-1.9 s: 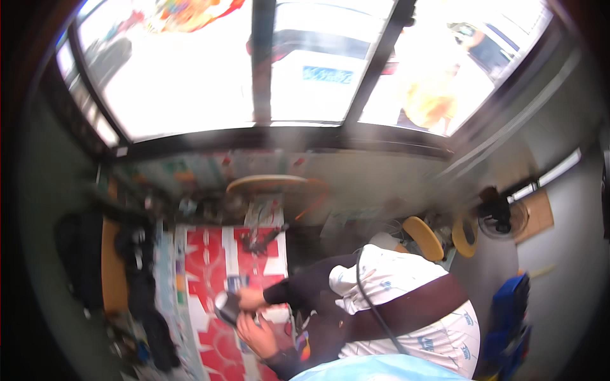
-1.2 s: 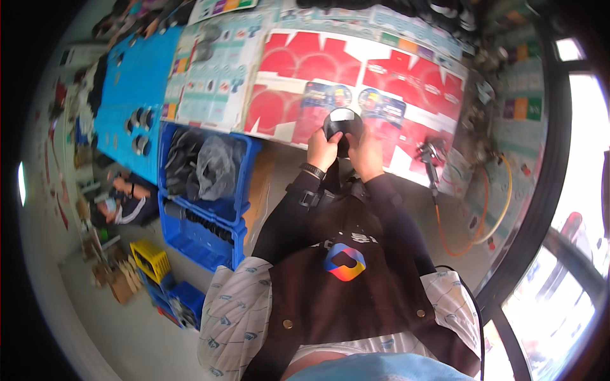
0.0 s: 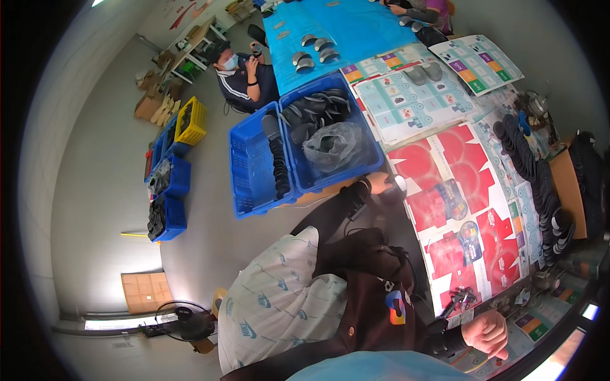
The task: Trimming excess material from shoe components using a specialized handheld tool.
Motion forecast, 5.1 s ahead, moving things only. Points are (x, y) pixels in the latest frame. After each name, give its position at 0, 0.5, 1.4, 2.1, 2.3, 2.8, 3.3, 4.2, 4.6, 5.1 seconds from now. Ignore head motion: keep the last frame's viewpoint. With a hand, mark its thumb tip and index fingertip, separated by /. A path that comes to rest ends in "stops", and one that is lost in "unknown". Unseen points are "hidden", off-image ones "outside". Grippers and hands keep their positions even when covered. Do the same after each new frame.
black curved shoe heel piece: (393, 190) (375, 183) (397, 196) (427, 199) (455, 198) (489, 199) (491, 200) stops
spray gun with hoses: (458, 301) (456, 300) (460, 305) (461, 302) (469, 306) (493, 232) (494, 217) (493, 230) (488, 222) (484, 223)
left hand: (395, 187)/(390, 182) (375, 180)/(371, 173) (391, 190)/(386, 187) (416, 189)/(413, 186) (443, 192)/(440, 189) (482, 196)/(479, 191) (482, 191)/(478, 190) (480, 197)/(478, 196) stops
right hand: (507, 358)/(487, 358) (466, 287)/(468, 288) (507, 346)/(482, 332) (452, 308)/(464, 305) (460, 310)/(469, 308) (489, 236)/(490, 231) (493, 217)/(491, 217) (495, 228)/(494, 230) (494, 222)/(492, 222) (491, 224)/(487, 223)

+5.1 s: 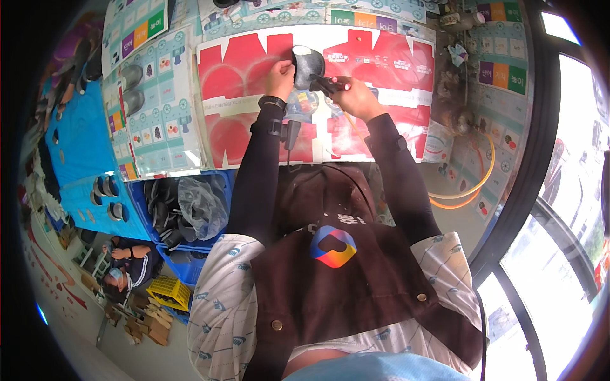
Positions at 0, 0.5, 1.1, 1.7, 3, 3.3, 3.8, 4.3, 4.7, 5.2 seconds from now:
black curved shoe heel piece: (307, 68) (309, 66) (311, 67) (310, 64) (222, 76) (142, 134) (136, 126) stops
spray gun with hoses: (330, 85) (343, 82) (332, 61) (315, 65) (382, 79) (370, 75) (358, 83) (376, 113) (391, 135) (385, 127)
black curved shoe heel piece: hidden hidden hidden hidden hidden hidden hidden hidden outside (239, 13)
left hand: (292, 65)/(290, 62) (298, 63)/(294, 64) (288, 58)/(283, 57) (241, 89)/(239, 87) (219, 94)/(220, 89) (141, 147)/(140, 148) (133, 133)/(131, 138) outside outside (219, 10)/outside
right hand: (336, 86)/(332, 87) (348, 88)/(349, 83) (337, 73)/(332, 74) (331, 78)/(326, 77) (385, 90)/(378, 80) (380, 91)/(370, 81) (361, 102)/(352, 85) (376, 134)/(369, 110) (388, 155)/(385, 131) (382, 148)/(379, 122)

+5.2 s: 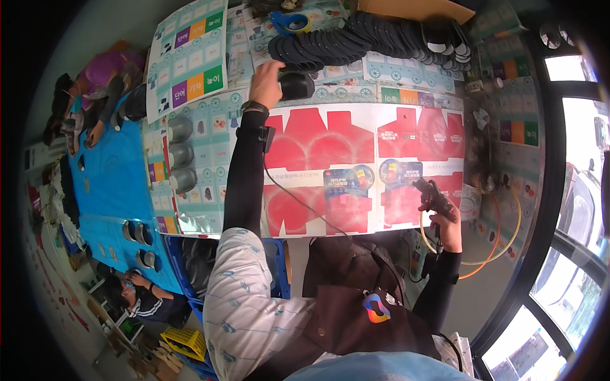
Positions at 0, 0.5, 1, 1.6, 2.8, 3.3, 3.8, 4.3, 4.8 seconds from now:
spray gun with hoses: (435, 199) (438, 209) (437, 209) (445, 193) (441, 191) (448, 190) (444, 198) (447, 195) (438, 199)
black curved shoe heel piece: (295, 86) (293, 83) (323, 173) (356, 182) (404, 176) (410, 177) stops
left hand: (276, 79)/(282, 65) (291, 84)/(278, 69) (328, 161)/(332, 160) (347, 185)/(337, 180) (396, 174)/(392, 170) (403, 175)/(399, 171) (401, 175)/(397, 172) (400, 171)/(395, 169) (409, 175)/(399, 171)
right hand: (435, 218)/(431, 196) (439, 226)/(436, 205) (440, 227)/(436, 207) (446, 209)/(440, 200) (446, 196)/(440, 192) (454, 192)/(445, 191) (450, 198)/(444, 196) (451, 199)/(442, 199) (444, 202)/(438, 200)

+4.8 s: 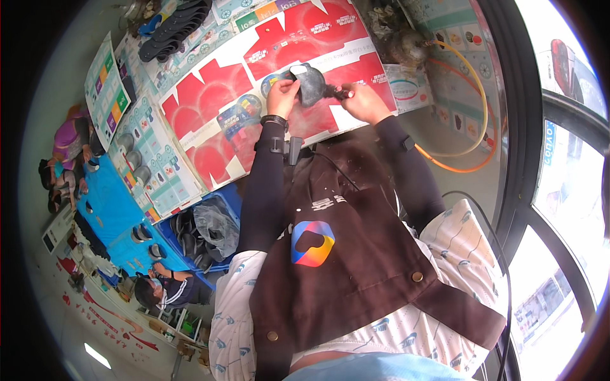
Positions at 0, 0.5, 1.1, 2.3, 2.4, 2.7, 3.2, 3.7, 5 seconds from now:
spray gun with hoses: (335, 92) (333, 97) (315, 80) (311, 98) (313, 99) (336, 64) (325, 72) (278, 88) (330, 107)
black curved shoe heel piece: (308, 84) (305, 83) (297, 86) (296, 88) (296, 88) (298, 81) (167, 164) (156, 185) (151, 188)
left hand: (298, 81)/(293, 82) (302, 81)/(290, 80) (276, 88)/(275, 88) (276, 91)/(277, 92) (277, 91)/(278, 92) (283, 87)/(282, 91) (176, 173)/(171, 171) (168, 190)/(164, 191) (144, 54)/(140, 63)
right hand: (341, 92)/(340, 93) (342, 103)/(339, 100) (315, 81)/(313, 85) (315, 95)/(315, 97) (317, 96)/(317, 98) (338, 78)/(337, 72) (335, 83)/(322, 74) (286, 99)/(278, 89) (337, 121)/(334, 109)

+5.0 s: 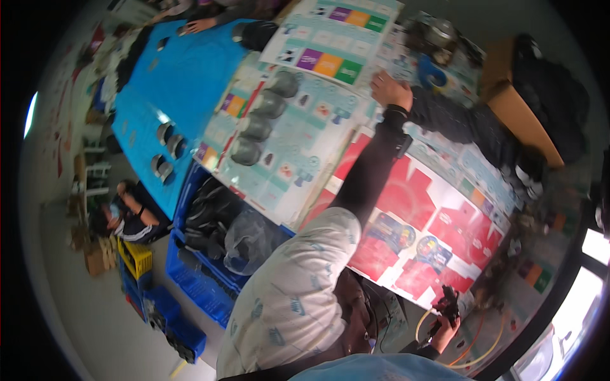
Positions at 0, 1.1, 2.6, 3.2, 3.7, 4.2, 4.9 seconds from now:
spray gun with hoses: (447, 305) (458, 301) (452, 285) (445, 294) (444, 294) (447, 292) (450, 288)
black curved shoe heel piece: hidden (434, 276) (440, 277) (442, 278) (442, 279) (445, 282) (437, 274)
left hand: (399, 79)/(383, 74) (424, 256)/(419, 252) (425, 255)/(422, 247) (426, 256)/(423, 248) (425, 255)/(422, 248) (429, 259)/(424, 252) (419, 252)/(415, 241)
right hand: (443, 315)/(447, 307) (451, 309)/(455, 300) (454, 289)/(449, 287) (451, 296)/(447, 293) (447, 295)/(442, 293) (448, 296)/(444, 293) (443, 299)/(443, 291)

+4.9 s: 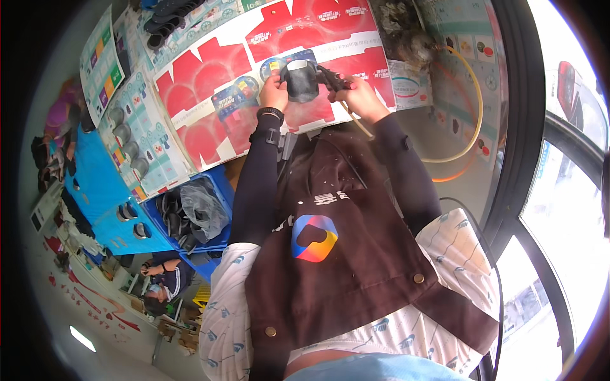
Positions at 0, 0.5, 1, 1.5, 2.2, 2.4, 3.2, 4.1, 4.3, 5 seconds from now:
spray gun with hoses: (333, 80) (320, 75) (317, 80) (320, 91) (367, 66) (357, 60) (296, 67) (364, 91) (365, 92) (350, 81)
black curved shoe heel piece: (301, 81) (303, 80) (300, 80) (300, 80) (273, 86) (199, 120) hidden (149, 183) stops
black curved shoe heel piece: hidden hidden hidden hidden hidden hidden hidden (153, 41) (159, 34) (202, 76)
left hand: (290, 81)/(280, 77) (278, 75)/(279, 77) (255, 80)/(256, 81) (266, 78)/(267, 79) (270, 82)/(269, 83) (207, 125)/(205, 121) (154, 111)/(152, 111) (168, 50)/(162, 54) (159, 40)/(154, 35) (193, 82)/(193, 76)
right hand: (334, 97)/(332, 90) (327, 83)/(320, 76) (323, 84)/(318, 81) (332, 97)/(326, 90) (371, 78)/(360, 69) (370, 75)/(355, 61) (296, 92)/(299, 81) (366, 108)/(356, 95) (368, 111)/(360, 95) (357, 102)/(350, 85)

